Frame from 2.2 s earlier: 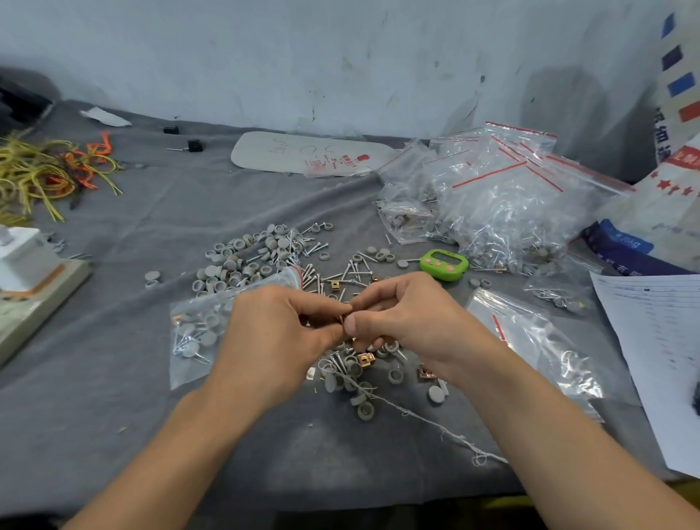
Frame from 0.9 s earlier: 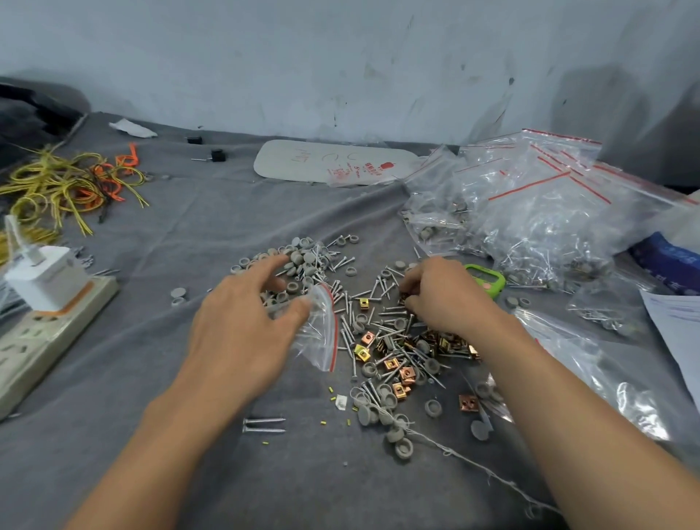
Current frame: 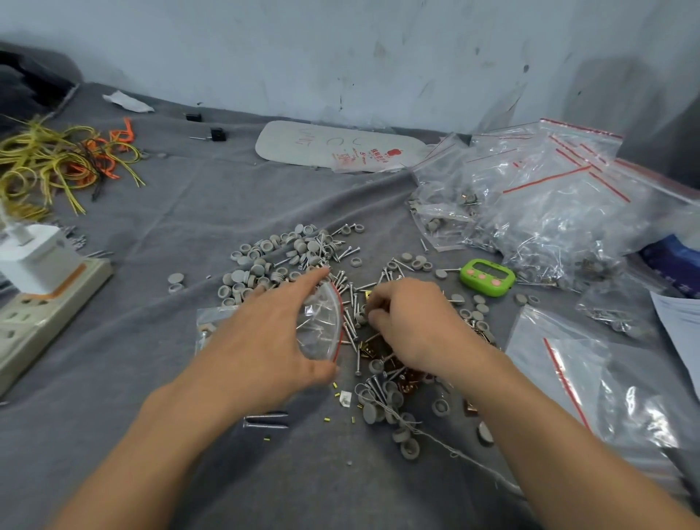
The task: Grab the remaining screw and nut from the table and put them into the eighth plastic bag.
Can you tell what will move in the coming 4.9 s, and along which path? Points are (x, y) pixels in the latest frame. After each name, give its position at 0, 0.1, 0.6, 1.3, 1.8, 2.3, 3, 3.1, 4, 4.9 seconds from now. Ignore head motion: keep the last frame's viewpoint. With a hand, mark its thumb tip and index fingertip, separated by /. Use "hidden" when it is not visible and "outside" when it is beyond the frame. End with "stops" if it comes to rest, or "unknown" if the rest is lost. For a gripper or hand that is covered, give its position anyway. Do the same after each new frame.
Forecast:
clear zip bag with red seal, holding screws and caps: (310, 326) (310, 326) (309, 322) (302, 310) (320, 312) (344, 328) (342, 328) (346, 328) (351, 332) (357, 332)
copper square nut: hidden hidden hidden hidden (417, 357) (402, 331) (391, 317) (397, 314) (396, 329) hidden
left hand: (346, 372)/(329, 256) (343, 378)/(331, 256) (337, 366)/(335, 243) (337, 336)/(313, 235) (338, 341)/(326, 241) (365, 356)/(355, 254) (365, 371)/(356, 257) (374, 384)/(370, 267) (405, 338)/(404, 301) (405, 394)/(367, 248)
right hand: (370, 312)/(366, 318) (371, 296)/(365, 307) (337, 303)/(338, 320) (421, 397)/(401, 387) (414, 353)/(423, 360) (398, 344)/(399, 334) (390, 332)/(396, 329) (398, 330)/(404, 329) (403, 334)/(400, 325) (435, 326)/(442, 337)

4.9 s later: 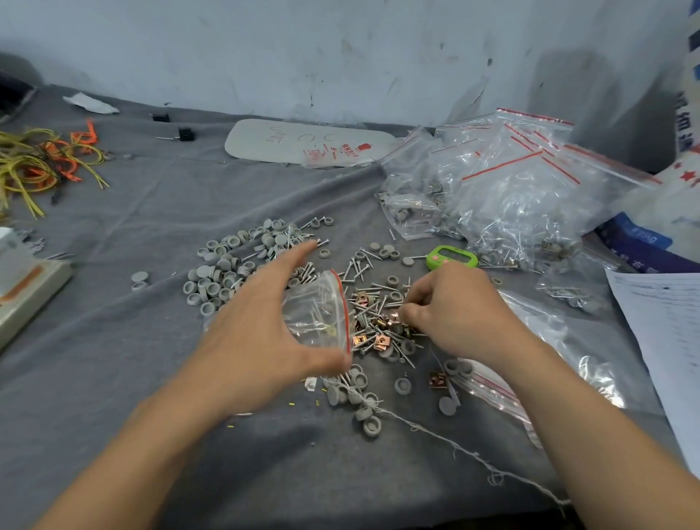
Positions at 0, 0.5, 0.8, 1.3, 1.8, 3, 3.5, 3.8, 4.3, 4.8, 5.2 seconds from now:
clear zip bag with red seal, holding screws and caps: (310, 314) (285, 287) (286, 288) (284, 287) (285, 286) (289, 290) (291, 291) (292, 292) (294, 293) (298, 297) (298, 298)
brass square nut: hidden hidden hidden hidden hidden hidden hidden hidden (378, 285) (370, 267) (351, 271)
left hand: (360, 371)/(322, 234) (291, 316)/(273, 228) (289, 314)/(270, 225) (290, 311)/(271, 224) (290, 310)/(271, 223) (294, 314)/(276, 231) (297, 316)/(278, 229) (296, 316)/(275, 230) (299, 318)/(279, 231) (304, 317)/(284, 233) (303, 320)/(287, 232)
right hand: (398, 309)/(404, 319) (357, 339)/(340, 328) (367, 344)/(366, 337) (396, 340)/(381, 333) (427, 331)/(420, 327) (393, 310)/(380, 299) (403, 319)/(387, 320) (397, 319)/(377, 312) (383, 294)/(379, 287) (367, 284)/(374, 265) (352, 287)/(358, 270)

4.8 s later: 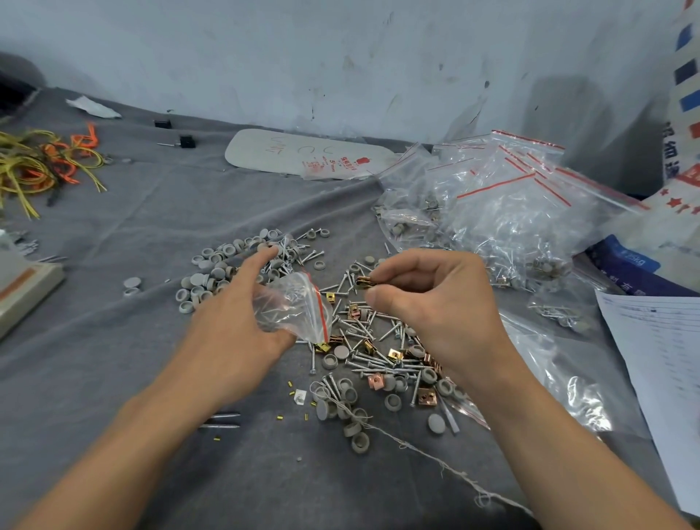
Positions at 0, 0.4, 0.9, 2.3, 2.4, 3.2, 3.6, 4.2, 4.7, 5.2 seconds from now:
clear zip bag with red seal, holding screws and caps: (291, 308) (292, 309) (276, 317) (255, 307) (265, 308) (262, 322) (256, 334) (259, 338) (261, 326) (271, 309)
brass square nut: (364, 282) (345, 285) hidden hidden hidden hidden hidden hidden hidden hidden
left hand: (296, 328)/(280, 244) (296, 332)/(283, 244) (318, 358)/(310, 263) (215, 237)/(230, 247) (215, 240)/(231, 256) (248, 273)/(257, 275) (270, 282)/(272, 274) (267, 285)/(271, 279) (239, 254)/(252, 266) (217, 238)/(246, 249)
right hand: (360, 299)/(367, 280) (346, 301)/(352, 285) (283, 305)/(269, 306) (311, 251)/(307, 254) (315, 251)/(316, 256) (310, 265)/(308, 271) (276, 280)/(277, 288) (265, 284)/(265, 294) (293, 273)/(299, 276) (323, 252)/(315, 260)

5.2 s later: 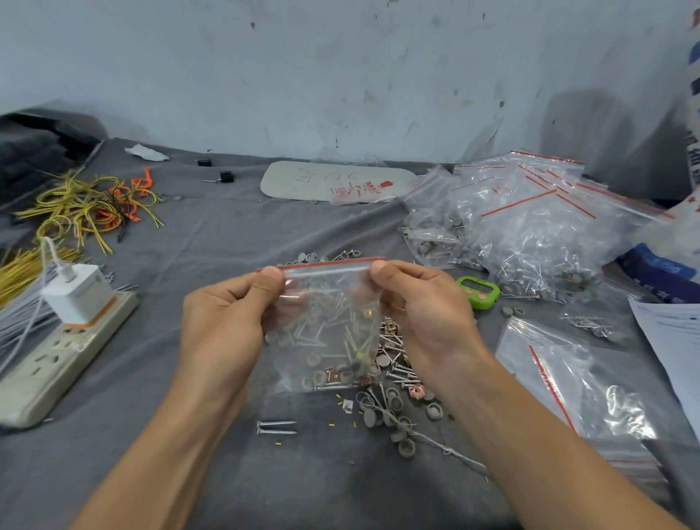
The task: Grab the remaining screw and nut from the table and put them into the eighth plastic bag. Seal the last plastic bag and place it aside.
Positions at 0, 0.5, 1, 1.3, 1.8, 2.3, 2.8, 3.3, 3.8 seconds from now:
clear zip bag with red seal, holding screws and caps: (325, 326) (326, 295) (326, 278) (330, 274) (344, 265) (348, 289) (368, 274) (394, 307) (521, 358)
left hand: (277, 266)/(303, 274) (326, 300)/(325, 284) (337, 345)/(333, 308) (357, 331)/(357, 326) (344, 321)/(349, 313) (328, 327)/(351, 299) (311, 268)/(351, 279) (361, 324)/(373, 333) (463, 335)/(461, 387)
right hand: (365, 274)/(361, 281) (348, 325)/(334, 323) (345, 339)/(344, 333) (353, 307)/(362, 315) (360, 320)/(356, 308) (378, 295)/(365, 298) (380, 272)/(345, 282) (423, 264)/(400, 297) (543, 360)/(529, 334)

